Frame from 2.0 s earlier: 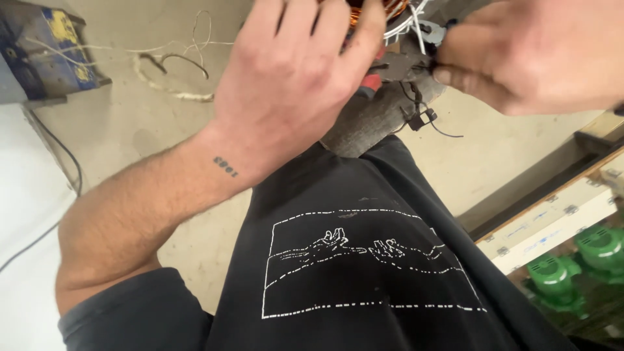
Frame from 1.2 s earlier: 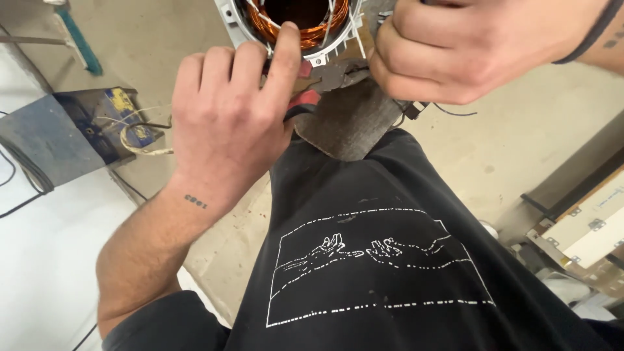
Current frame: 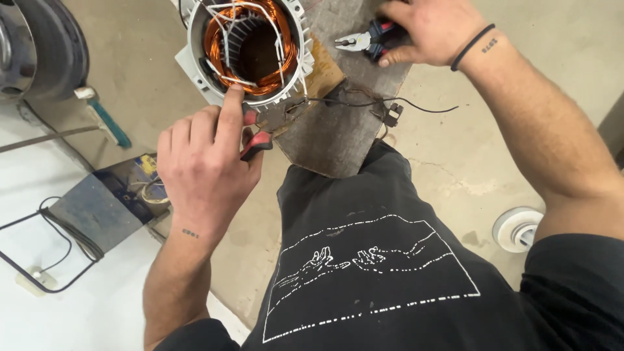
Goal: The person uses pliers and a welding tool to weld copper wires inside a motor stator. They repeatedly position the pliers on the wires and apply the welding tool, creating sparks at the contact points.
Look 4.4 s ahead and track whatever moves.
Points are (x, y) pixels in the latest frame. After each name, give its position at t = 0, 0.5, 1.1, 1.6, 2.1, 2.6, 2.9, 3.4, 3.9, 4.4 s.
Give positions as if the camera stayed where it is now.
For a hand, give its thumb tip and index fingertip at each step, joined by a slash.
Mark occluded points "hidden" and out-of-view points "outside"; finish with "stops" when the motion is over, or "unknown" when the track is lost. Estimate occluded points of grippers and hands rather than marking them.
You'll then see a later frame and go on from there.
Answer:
red and black handled pliers: (263, 123) (261, 119) (259, 110) (264, 102) (266, 101) (263, 102) (258, 96) (255, 101) (262, 109) (264, 115)
blue and red handled pliers: (375, 39) (435, 140) (385, 141) (395, 135) (393, 128) (399, 120) (406, 107) (398, 143) (405, 163) (408, 141)
welding clamp with black carbon electrode: (375, 101) (375, 101) (375, 101) (375, 101) (375, 101) (404, 82) (402, 74) (394, 107) (399, 135) (416, 103)
thin black lead wire: (382, 100) (372, 102) (390, 101) (390, 86) (396, 84) (391, 75) (366, 60) (375, 56) (383, 93) (345, 114)
left hand: (256, 126)/(235, 90) (256, 125)/(236, 82) (252, 124)/(240, 76) (254, 112)/(245, 60) (260, 110)/(252, 58) (255, 114)/(244, 64) (256, 103)/(239, 56) (255, 103)/(237, 52) (259, 119)/(250, 71) (265, 129)/(246, 80)
right hand: (383, 65)/(387, 12) (419, 175)/(407, 149) (385, 169)/(363, 150) (393, 156)/(368, 142) (397, 150)/(368, 138) (393, 134)/(378, 135) (404, 120)/(386, 122) (398, 161)/(381, 156) (384, 188)/(394, 157) (362, 163)/(398, 115)

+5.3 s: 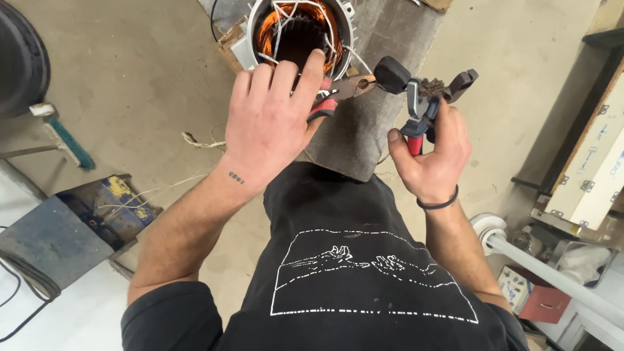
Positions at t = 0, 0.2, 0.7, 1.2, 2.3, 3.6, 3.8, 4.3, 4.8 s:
welding clamp with black carbon electrode: (424, 85) (431, 85) (430, 83) (427, 84) (429, 84) (431, 84) (432, 85) (430, 85) (437, 86)

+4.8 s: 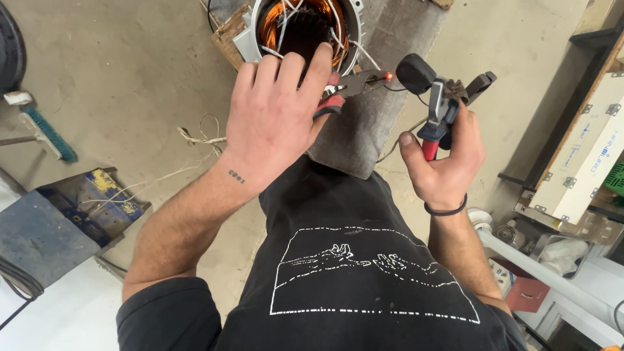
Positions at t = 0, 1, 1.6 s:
red and black handled pliers: (338, 90) (329, 89) (328, 97)
left hand: (334, 104)/(327, 48) (317, 107)/(331, 33) (309, 129)/(337, 44)
right hand: (405, 134)/(447, 98) (409, 143)/(439, 103) (421, 141)/(449, 103)

